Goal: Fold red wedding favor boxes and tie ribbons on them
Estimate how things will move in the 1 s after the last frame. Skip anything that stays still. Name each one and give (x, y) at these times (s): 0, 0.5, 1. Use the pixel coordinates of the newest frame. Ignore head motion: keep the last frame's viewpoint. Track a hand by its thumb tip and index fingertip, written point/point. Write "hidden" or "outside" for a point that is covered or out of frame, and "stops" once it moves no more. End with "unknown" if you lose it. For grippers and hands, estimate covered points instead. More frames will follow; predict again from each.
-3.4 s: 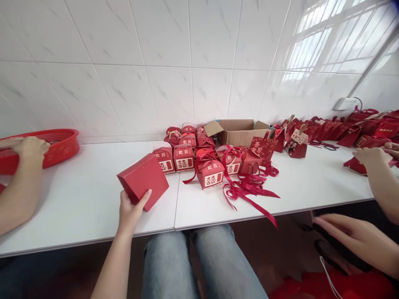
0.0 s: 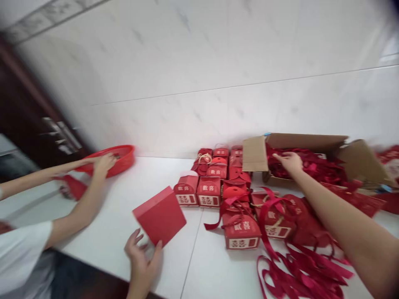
left hand: (160, 239)/(139, 229) (156, 248)/(140, 235) (156, 246)/(139, 234)

